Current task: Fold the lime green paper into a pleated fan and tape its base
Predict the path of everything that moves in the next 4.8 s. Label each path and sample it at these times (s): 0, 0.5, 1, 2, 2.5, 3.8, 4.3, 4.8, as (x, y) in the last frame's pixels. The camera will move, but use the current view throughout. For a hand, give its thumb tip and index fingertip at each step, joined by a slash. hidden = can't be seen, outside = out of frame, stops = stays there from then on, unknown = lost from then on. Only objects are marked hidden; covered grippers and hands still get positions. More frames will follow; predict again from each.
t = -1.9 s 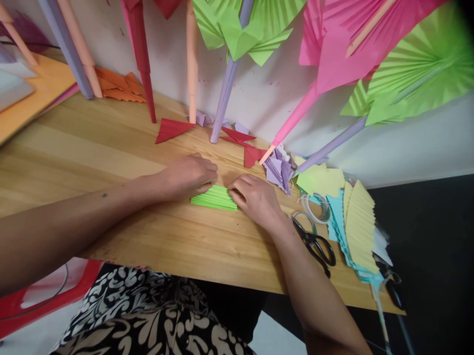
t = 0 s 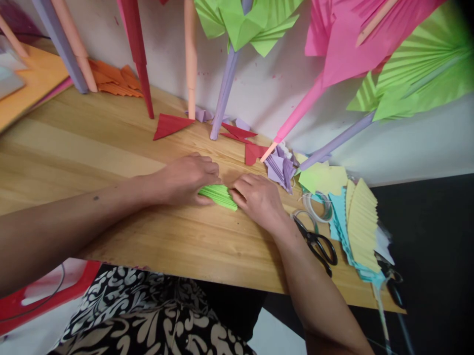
small lime green pleated paper: (218, 195) (220, 192) (218, 185) (225, 175) (229, 160) (208, 145) (220, 142) (229, 141)
left hand: (214, 198)/(219, 189) (218, 186)/(215, 189) (211, 182)/(210, 185) (217, 170)/(214, 171) (218, 156)/(217, 145) (212, 105)/(222, 136) (215, 120)/(236, 137) (220, 136)/(218, 148)
right hand: (231, 188)/(234, 193) (228, 190)/(231, 193) (230, 193)/(234, 191) (240, 181)/(240, 180) (242, 175)/(239, 181) (208, 171)/(204, 179) (220, 174)/(209, 179) (228, 176)/(216, 178)

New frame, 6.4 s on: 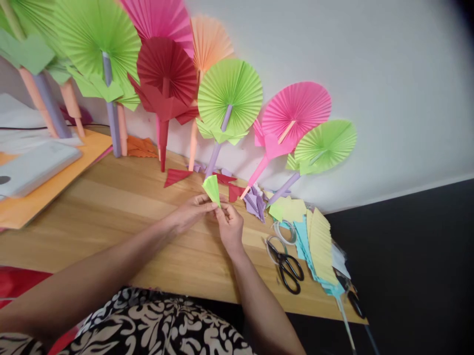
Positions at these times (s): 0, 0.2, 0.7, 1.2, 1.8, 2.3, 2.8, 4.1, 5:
small lime green pleated paper: (213, 189) (211, 189) (208, 195) (210, 206) (207, 199) (203, 196) (210, 194) (204, 197) (210, 190)
left hand: (220, 205)/(224, 200) (219, 206)/(222, 205) (209, 189)/(211, 188) (214, 196)/(213, 198) (211, 192)/(212, 195) (205, 183)/(205, 185) (217, 202)/(217, 201) (201, 180)/(207, 183) (215, 196)/(217, 198)
right hand: (216, 206)/(214, 207) (215, 208)/(212, 210) (210, 211)/(208, 213) (209, 211)/(205, 210) (208, 209)/(202, 217) (207, 210)/(198, 215) (220, 202)/(206, 207) (208, 210)/(203, 220) (223, 202)/(214, 210)

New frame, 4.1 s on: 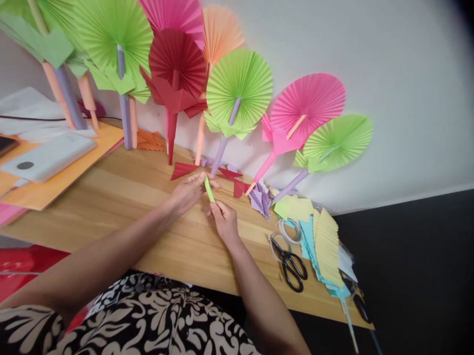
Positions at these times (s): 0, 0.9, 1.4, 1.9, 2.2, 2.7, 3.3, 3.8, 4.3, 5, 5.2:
small lime green pleated paper: (209, 190) (216, 184) (217, 185) (216, 188) (217, 190) (214, 186) (217, 193) (206, 211) (206, 214) (207, 212) (207, 209)
left hand: (207, 173)/(213, 177) (220, 189)/(222, 192) (222, 194)/(228, 196) (220, 193)/(216, 194) (221, 193)/(216, 194) (218, 189)/(212, 189) (213, 179)/(209, 182) (197, 212)/(200, 211) (198, 217)/(210, 203) (206, 214)/(212, 205) (205, 216)/(211, 207)
right hand: (212, 203)/(207, 213) (227, 196)/(218, 204) (226, 199)/(223, 205) (223, 199)/(215, 200) (223, 198)/(213, 202) (224, 199)/(215, 195) (222, 199)/(221, 191) (230, 204)/(224, 199) (205, 232)/(214, 205) (212, 220)/(216, 206) (213, 222)/(217, 206)

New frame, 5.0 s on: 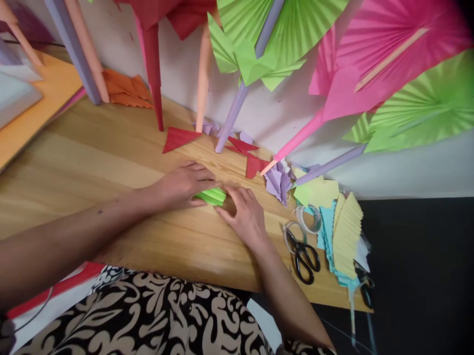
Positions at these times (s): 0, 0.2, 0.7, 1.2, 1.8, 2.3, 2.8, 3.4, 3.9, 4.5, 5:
small lime green pleated paper: (211, 196) (211, 193) (210, 195) (213, 196) (212, 196) (213, 187) (210, 183) (200, 191) (214, 177) (232, 175) (240, 170)
left hand: (209, 199)/(217, 189) (209, 204)/(216, 192) (212, 201)/(211, 197) (212, 196)/(212, 199) (215, 197)/(214, 196) (208, 184)/(207, 183) (210, 165)/(206, 176) (211, 172)/(205, 176) (208, 159)/(215, 164) (210, 170)/(215, 165) (213, 182)/(201, 184)
right hand: (217, 207)/(222, 189) (218, 210)/(224, 189) (216, 206)/(218, 197) (220, 201)/(219, 197) (220, 199)/(219, 201) (229, 196)/(228, 196) (234, 197)/(231, 195) (223, 203)/(217, 198) (230, 199)/(225, 196) (240, 200)/(235, 202) (248, 195)/(243, 195)

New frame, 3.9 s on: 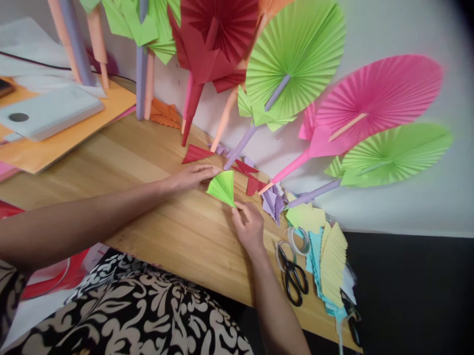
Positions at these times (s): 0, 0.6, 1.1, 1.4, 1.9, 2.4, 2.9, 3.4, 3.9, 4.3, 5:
small lime green pleated paper: (223, 187) (239, 187) (245, 185) (244, 184) (245, 186) (237, 189) (238, 189) (233, 190) (214, 203) (218, 208) (212, 207)
left hand: (223, 172)/(225, 177) (223, 180)/(226, 178) (224, 190)/(212, 192) (224, 190)/(212, 191) (222, 176)/(218, 178) (223, 183)/(209, 188) (222, 193)/(215, 191) (218, 168)/(212, 172) (224, 202)/(227, 197) (218, 208)/(215, 207) (201, 199)/(199, 201)
right hand: (234, 208)/(230, 205) (243, 209)/(238, 211) (250, 206)/(245, 206) (250, 205)/(245, 207) (249, 207)/(245, 211) (245, 208)/(241, 214) (244, 209)/(238, 212) (238, 209)/(235, 212) (226, 214)/(225, 217) (225, 213)/(225, 215) (220, 214)/(219, 208)

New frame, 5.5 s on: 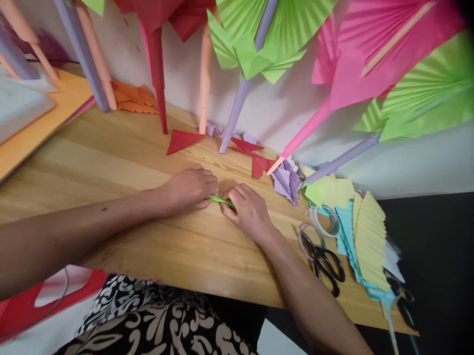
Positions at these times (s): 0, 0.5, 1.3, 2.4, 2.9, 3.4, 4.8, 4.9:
small lime green pleated paper: (220, 200) (221, 200) (229, 213) (227, 217) (227, 218) (229, 212) stops
left hand: (212, 195)/(208, 195) (214, 194)/(208, 195) (216, 198)/(214, 206) (217, 201)/(214, 208) (216, 202)/(213, 208) (217, 198)/(214, 203) (215, 207)/(227, 205) (214, 205)/(225, 204)
right hand: (223, 201)/(223, 203) (227, 199)/(221, 198) (228, 205)/(222, 208) (226, 208)/(227, 217) (228, 208)/(229, 219) (233, 197)/(231, 205) (227, 214)/(228, 204) (229, 214)/(230, 206)

